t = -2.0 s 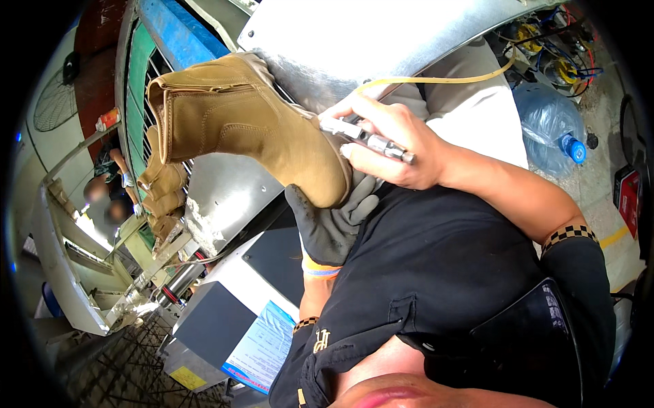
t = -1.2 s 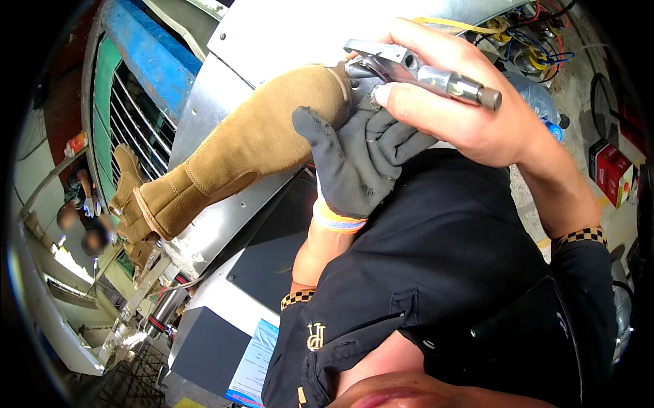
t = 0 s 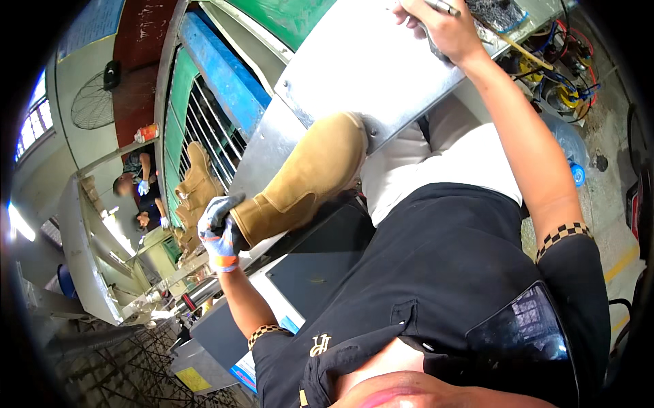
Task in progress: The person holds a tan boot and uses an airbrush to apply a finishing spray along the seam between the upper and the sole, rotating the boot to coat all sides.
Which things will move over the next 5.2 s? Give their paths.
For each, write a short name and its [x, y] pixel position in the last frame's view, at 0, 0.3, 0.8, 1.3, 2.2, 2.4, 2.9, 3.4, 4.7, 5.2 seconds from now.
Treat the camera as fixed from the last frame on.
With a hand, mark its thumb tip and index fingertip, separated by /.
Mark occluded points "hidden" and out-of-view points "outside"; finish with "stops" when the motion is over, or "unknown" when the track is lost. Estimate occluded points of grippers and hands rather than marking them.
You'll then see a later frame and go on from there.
metal airbrush with yellow hose: [437, 6] [423, 2] [423, 3] outside outside outside [290, 12] [301, 0] [337, 13] [470, 38]
tan suede boot: [301, 178] [282, 140] outside [184, 15] [184, 15] [184, 15] [184, 15] [184, 15] hidden hidden
tan suede boot: [198, 178] [198, 178] [198, 178] [198, 178] [198, 178] [198, 178] hidden hidden [293, 178] [253, 192]
left hand: [230, 215]/[229, 199] [213, 168]/[207, 158] outside [328, 119]/[316, 62] [433, 195]/[455, 156] [380, 101]/[391, 63] [197, 16]/[189, 20] outside [306, 196]/[283, 167] [184, 236]/[150, 203]
right hand: [404, 10]/outside [407, 4]/outside [407, 8]/outside outside [340, 3]/outside [300, 5]/outside [287, 20]/outside [290, 11]/outside [323, 27]/[323, 10] [451, 42]/[443, 13]

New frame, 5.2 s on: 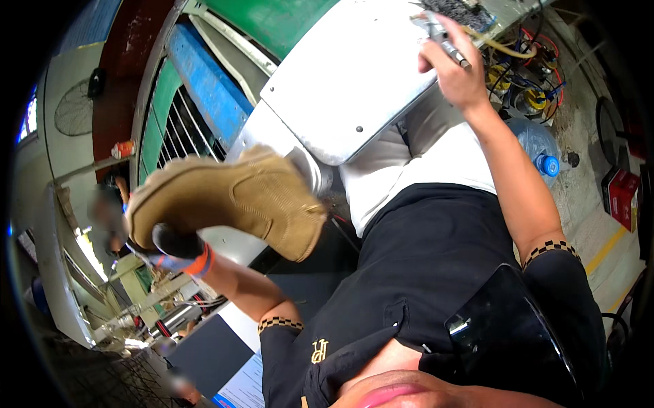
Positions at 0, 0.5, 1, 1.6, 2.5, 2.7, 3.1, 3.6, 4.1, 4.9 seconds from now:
metal airbrush with yellow hose: [441, 39] [208, 109] [274, 111] [331, 138] [308, 154] [314, 159] [324, 154] [364, 157] [390, 130] [391, 182]
tan suede boot: [233, 199] [266, 190] [238, 173] [236, 182] [241, 197] [250, 199] [257, 169] [263, 161] [277, 166] [281, 170]
left hand: [161, 230]/[127, 196] [151, 159]/[135, 129] [145, 161]/[156, 114] [149, 159]/[165, 113] [236, 257]/[248, 241] [259, 258]/[272, 245] [287, 229]/[319, 212] [296, 209]/[342, 192] [315, 165]/[377, 153] [347, 140]/[373, 121]
right hand: [425, 42]/[417, 19] [184, 153]/[154, 128] [269, 127]/[240, 110] [328, 154]/[300, 133] [298, 161]/[286, 141] [302, 164]/[288, 143] [316, 163]/[299, 141] [356, 169]/[336, 149] [381, 149]/[369, 130] [390, 192]/[372, 149]

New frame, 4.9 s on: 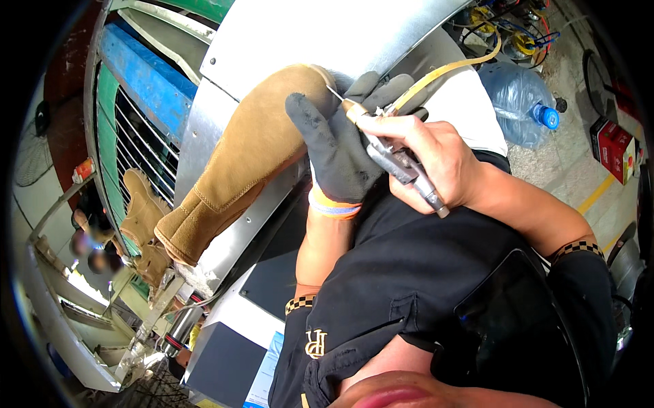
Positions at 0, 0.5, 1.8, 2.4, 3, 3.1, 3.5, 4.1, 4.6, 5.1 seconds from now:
metal airbrush with yellow hose: [396, 161] [443, 8] outside outside outside outside outside [98, 55] [143, 51] [275, 72]
tan suede boot: [141, 209] [141, 209] [141, 209] [129, 196] [216, 200] [220, 191] [187, 238] [206, 156] [213, 155] [198, 149]
left hand: [326, 105]/[360, 78] [167, 249]/[137, 230] [96, 193]/[82, 198] [143, 210]/[137, 224] [250, 254]/[221, 237] [248, 220]/[204, 193] [150, 249]/[113, 259] [78, 213]/[51, 168] [67, 179]/[57, 124] [99, 152]/[93, 122]
right hand: [393, 171]/[369, 121] [420, 21]/outside outside outside outside outside outside unknown

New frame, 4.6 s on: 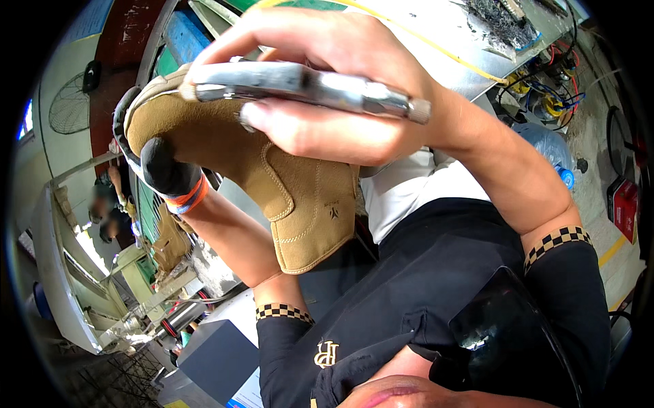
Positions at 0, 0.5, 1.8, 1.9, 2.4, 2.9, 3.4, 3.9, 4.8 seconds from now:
metal airbrush with yellow hose: [301, 87] [362, 123] [380, 141] [372, 141] [361, 154] [363, 170] [409, 157] [332, 126] [418, 127]
tan suede boot: [271, 168] [269, 155] [247, 170] [250, 168] [260, 187] [276, 166] [295, 154] [294, 152] [303, 154]
left hand: [146, 146]/[139, 92] [214, 137]/[193, 107] [202, 191]/[206, 175] [206, 197]/[209, 182] [267, 253]/[280, 236] [300, 241]/[330, 219] [327, 208]/[376, 194] [330, 208]/[379, 199] [338, 197]/[395, 186]
right hand: [261, 129]/[221, 83] [353, 143]/[309, 105] [373, 152]/[347, 126] [363, 150]/[340, 125] [348, 164]/[335, 133] [355, 178]/[341, 148] [397, 168]/[381, 152] [342, 144]/[319, 112] [406, 144]/[421, 165]

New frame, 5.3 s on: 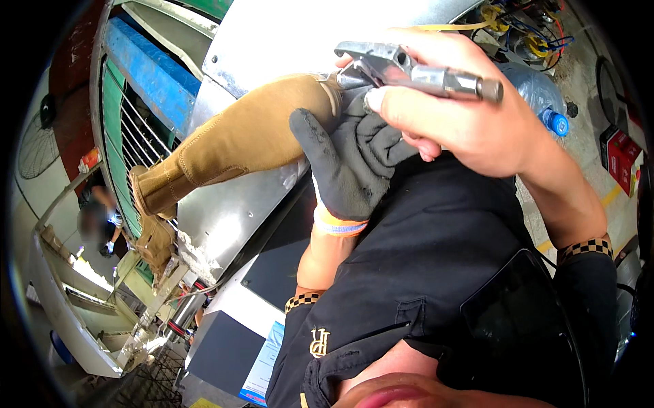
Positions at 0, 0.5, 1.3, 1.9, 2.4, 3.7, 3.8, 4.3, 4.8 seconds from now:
metal airbrush with yellow hose: [409, 73] [392, 163] outside outside outside [198, 50] [184, 72] [196, 34] outside
tan suede boot: [240, 141] [234, 141] [235, 173] hidden outside stops
tan suede boot: [151, 226] [151, 226] [151, 226] [151, 226] [151, 226] [144, 209] [143, 209] [153, 203] [237, 203]
left hand: [275, 119]/[384, 76] [276, 100]/[363, 62] [181, 243]/[180, 226] unknown
right hand: [379, 102]/[349, 78] [378, 176]/[362, 119] unknown

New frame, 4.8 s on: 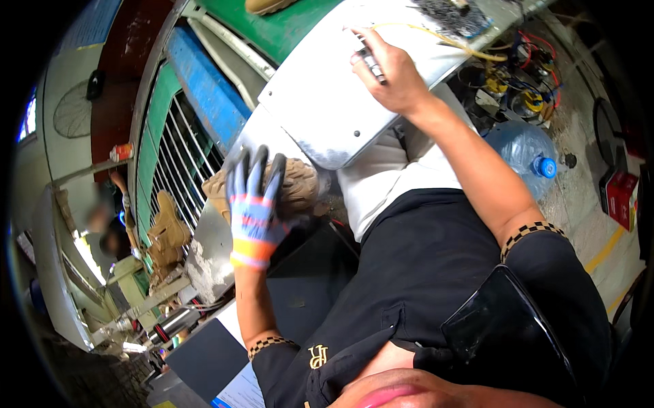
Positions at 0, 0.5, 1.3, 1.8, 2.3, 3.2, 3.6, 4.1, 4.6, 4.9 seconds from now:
metal airbrush with yellow hose: [369, 59] [395, 84] [234, 80] [315, 119] [352, 131] [320, 144] [324, 158] [344, 167] [382, 149] [384, 121]
tan suede boot: [276, 189] [234, 210] [236, 155] [235, 155] [244, 164] [239, 183] [256, 171] [264, 162] [278, 165] [281, 163]
left hand: [289, 209]/[276, 166] [154, 253]/[137, 202] [147, 140]/[142, 106] [167, 134]/[185, 97] [167, 151]/[179, 121] [239, 241]/[249, 227] [272, 238]/[301, 223] [284, 222]/[317, 200] [305, 194]/[358, 172] [308, 168]/[377, 143]
right hand: [356, 54]/[350, 28] [388, 91]/[371, 61] [210, 117]/[188, 92] [310, 130]/[280, 110] [339, 144]/[318, 128] [309, 149]/[298, 130] [315, 168]/[304, 147] [335, 176]/[317, 153] [370, 167]/[355, 151] [370, 142]/[352, 126]

